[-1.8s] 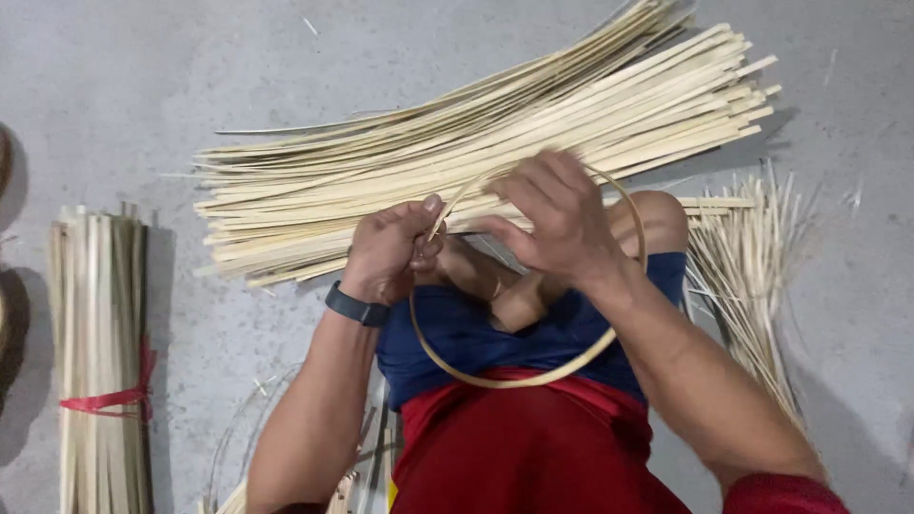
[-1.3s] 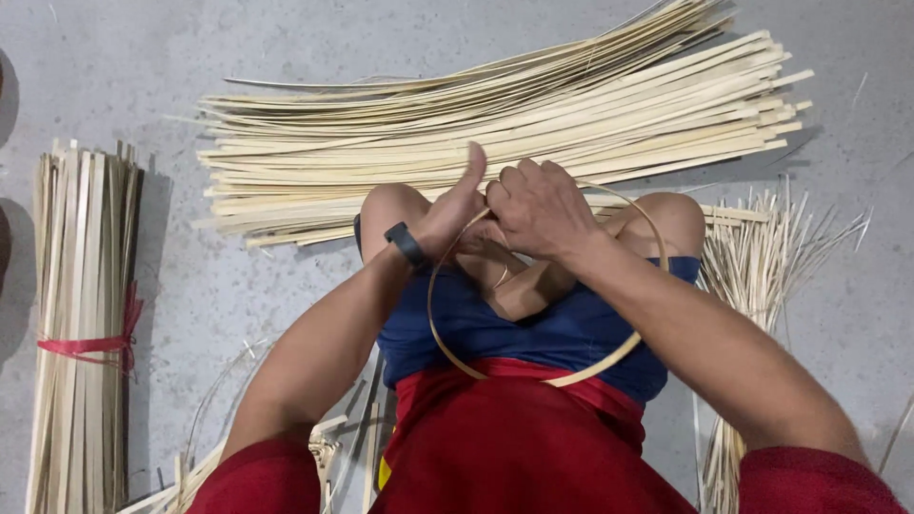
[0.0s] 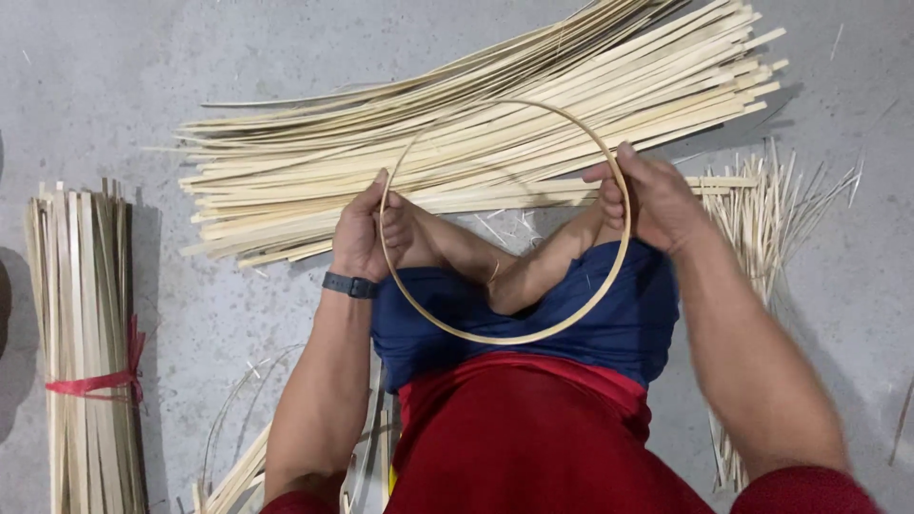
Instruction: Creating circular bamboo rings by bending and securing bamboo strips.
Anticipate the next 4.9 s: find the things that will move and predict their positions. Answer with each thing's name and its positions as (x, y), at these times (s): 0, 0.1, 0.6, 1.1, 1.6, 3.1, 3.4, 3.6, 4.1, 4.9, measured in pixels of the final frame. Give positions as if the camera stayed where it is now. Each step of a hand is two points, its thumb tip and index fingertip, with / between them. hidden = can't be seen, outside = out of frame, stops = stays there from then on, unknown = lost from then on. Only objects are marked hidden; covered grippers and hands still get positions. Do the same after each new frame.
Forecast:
flat bamboo strip: hidden hidden hidden hidden (451, 206) (620, 284) (599, 309) (574, 298) (515, 300) (521, 290)
left hand: (376, 174)/(390, 204) (378, 173)/(390, 208) (386, 178)/(380, 218) (386, 202)/(385, 196) (431, 181)/(431, 170) (283, 313)/(288, 309) (253, 305)/(261, 305) (195, 256)/(210, 260) (506, 183)/(512, 194) (532, 236)/(516, 253)
right hand: (619, 139)/(592, 175) (626, 140)/(607, 175) (601, 131)/(613, 169) (613, 9)/(600, 11) (571, 220)/(559, 221) outside outside outside (585, 238)/(535, 229) (570, 247)/(559, 229)

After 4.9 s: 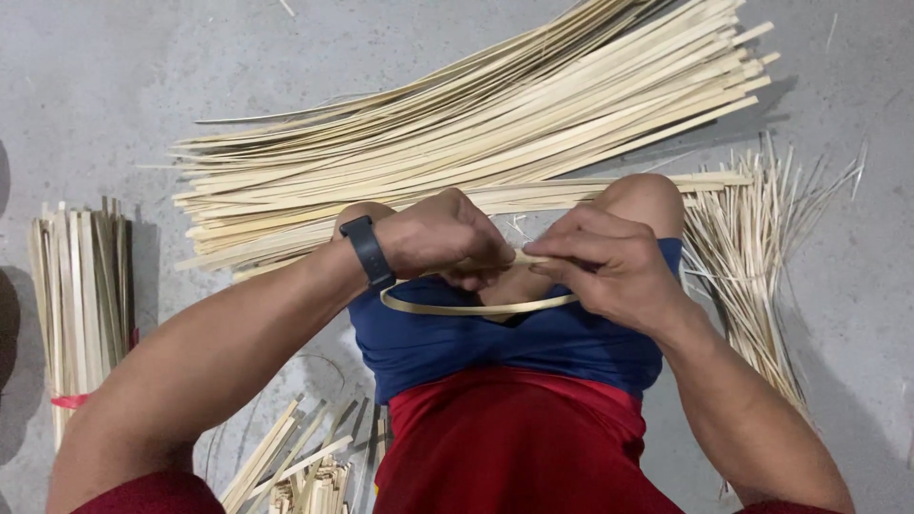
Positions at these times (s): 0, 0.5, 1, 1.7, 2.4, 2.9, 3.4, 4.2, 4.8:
flat bamboo strip: (493, 310) (505, 304) (521, 324) (522, 91) (496, 88) (526, 110) (532, 125) (525, 121) (628, 154)
thin bamboo binding strip: hidden hidden hidden (753, 263) (464, 226) (453, 212) (445, 213) (430, 214) (487, 253)
left hand: (503, 255)/(489, 273) (461, 286)/(488, 287) (437, 265)/(453, 284) (437, 212)/(457, 214) (440, 224)/(457, 229) (457, 227)/(470, 222) (464, 229)/(477, 229) (448, 245)/(461, 245) (496, 290)/(511, 295)
right hand: (540, 267)/(527, 249) (534, 290)/(535, 242) (592, 238)/(581, 230) (753, 253)/(754, 244) (480, 231)/(482, 229) (450, 196)/(459, 196) (435, 176)/(442, 182) (469, 256)/(465, 248) (465, 169)/(472, 194)

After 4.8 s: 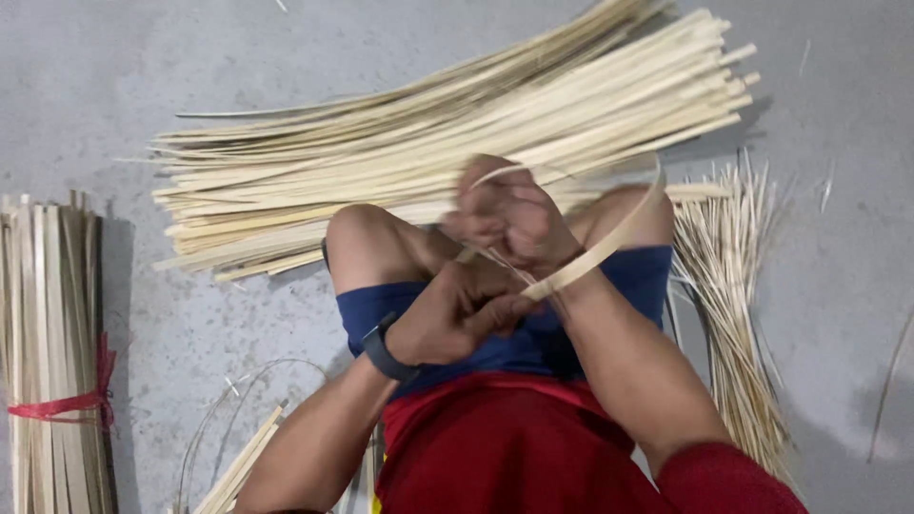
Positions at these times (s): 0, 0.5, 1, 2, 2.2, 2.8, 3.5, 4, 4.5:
flat bamboo strip: (657, 178) (539, 84) (635, 188) (514, 25) (704, 77) (638, 353) (442, 321) (442, 341) (524, 435)
thin bamboo binding strip: (511, 267) (428, 241) (503, 254) hidden hidden hidden (515, 248) (513, 250) (345, 131)
left hand: (523, 305)/(535, 309) (487, 257)/(482, 261) (517, 292)/(523, 299) (372, 250)/(363, 207) (398, 284)/(433, 223) (440, 246)/(441, 229) (488, 251)/(497, 243) (494, 235)/(487, 260) (418, 174)/(411, 183)
right hand: (492, 184)/(498, 209) (496, 260)/(492, 252) (483, 208)/(475, 231) (426, 226)/(416, 237) (485, 202)/(483, 203) (509, 213)/(508, 211) (531, 241)/(532, 236) (515, 239)/(521, 233) (656, 208)/(635, 206)

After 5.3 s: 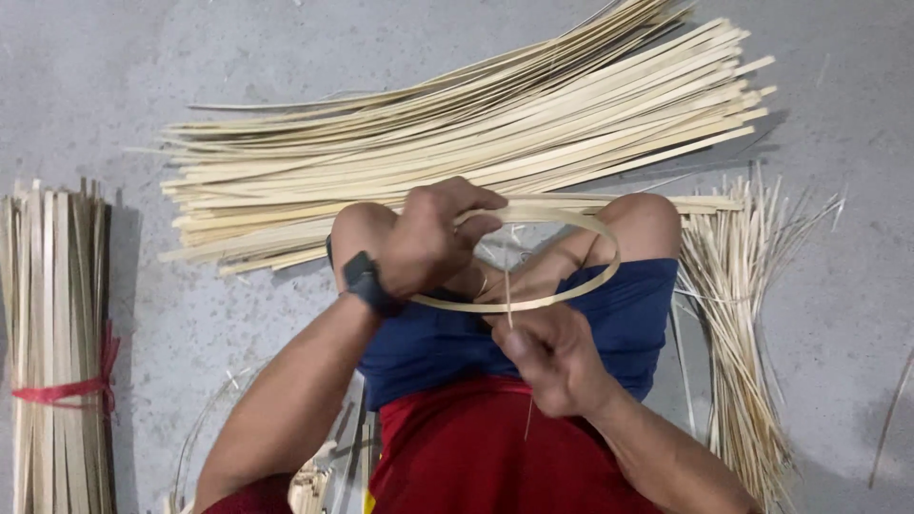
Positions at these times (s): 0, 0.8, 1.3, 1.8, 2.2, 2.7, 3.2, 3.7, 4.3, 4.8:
flat bamboo strip: (514, 306) (475, 325) (566, 438) (537, 328) (514, 333) (503, 377) hidden hidden hidden hidden
thin bamboo binding strip: (510, 307) hidden hidden hidden (671, 97) (610, 95) (629, 162) (644, 213) hidden hidden
flat bamboo strip: hidden hidden hidden hidden hidden hidden hidden (466, 214) (492, 238) (584, 296)
left hand: (497, 220)/(501, 203) (414, 173)/(430, 170) (470, 133)/(478, 234) (378, 124)/(397, 156) (380, 109)/(394, 149) (414, 160)/(409, 203) (377, 196)/(371, 195) (449, 198)/(448, 190) (428, 248)/(436, 236) (258, 316)/(264, 313)
right hand: (517, 334)/(525, 363) (633, 153)/(628, 146) (479, 231)/(532, 206) (652, 116)/(628, 85) (668, 112)/(637, 145) (597, 129)/(628, 175) (602, 13)/(588, 13) (623, 232)/(603, 244) (853, 202)/(816, 157) outside/(905, 222)

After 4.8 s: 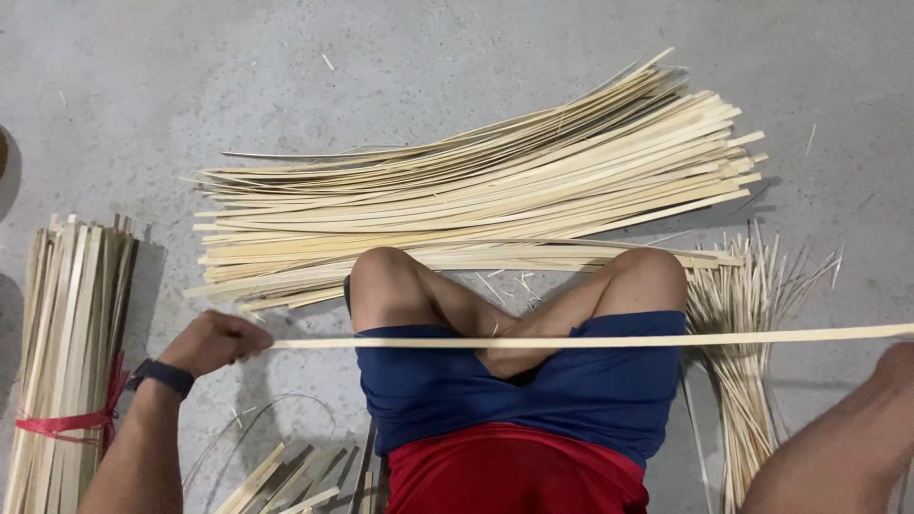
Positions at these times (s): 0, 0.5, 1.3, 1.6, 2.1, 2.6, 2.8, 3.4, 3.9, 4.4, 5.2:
thin bamboo binding strip: hidden hidden hidden (515, 370) (554, 335) (589, 303) (565, 289) (461, 199) (480, 229) (505, 266) (519, 281)
flat bamboo strip: (586, 341) (520, 379) (522, 367) (507, 362) (600, 210) (536, 156) (550, 167) (555, 196) (630, 227) (573, 183) (569, 156)
left hand: (262, 344)/(268, 341) (350, 221)/(364, 244) (544, 304)/(532, 318) (530, 308)/(530, 318) (505, 283)/(510, 294) (462, 263)/(478, 268) (464, 267)/(478, 277) (491, 280)/(499, 281) (515, 306)/(524, 318) (506, 280)/(510, 281) (492, 271)/(503, 260)
right hand: outside/(900, 286) (630, 271)/(613, 243) (567, 318)/(570, 302) (563, 325)/(562, 317) (561, 305)/(564, 294) (553, 287)/(556, 284) (538, 281)/(542, 277) (517, 254)/(512, 226) (539, 240)/(550, 250) (511, 285)/(512, 274) (514, 280)/(507, 256)

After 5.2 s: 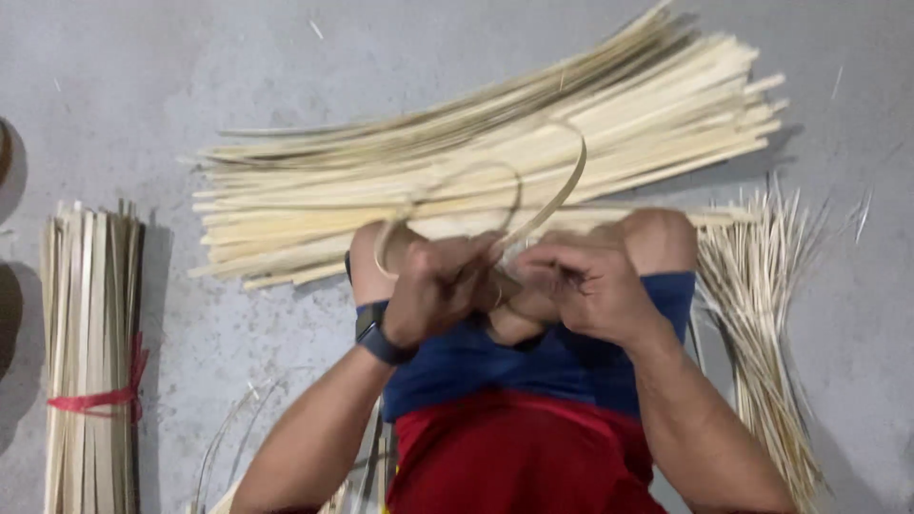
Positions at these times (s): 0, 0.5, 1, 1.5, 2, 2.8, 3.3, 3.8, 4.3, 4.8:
thin bamboo binding strip: (518, 262) (527, 270) (468, 240) hidden hidden (490, 275) (501, 253) hidden hidden hidden
flat bamboo strip: (564, 126) (713, 215) (529, 102) (551, 92) (667, 393) (285, 304) (375, 314) (585, 425) (497, 331) (508, 325)
left hand: (489, 253)/(500, 241) (538, 301)/(546, 311) (472, 253)/(474, 234) (402, 262)/(397, 235) (457, 279)/(459, 280) (481, 256)/(489, 254) (495, 230)/(489, 257) (428, 200)/(418, 200) (492, 271)/(494, 243) (508, 248)/(502, 245)
right hand: (512, 262)/(504, 237) (515, 202)/(517, 215) (470, 261)/(470, 252) (423, 232)/(409, 249) (467, 247)/(465, 245) (487, 267)/(485, 253) (504, 245)/(516, 245) (612, 237)/(613, 221) (507, 253)/(514, 291) (511, 249)/(529, 259)

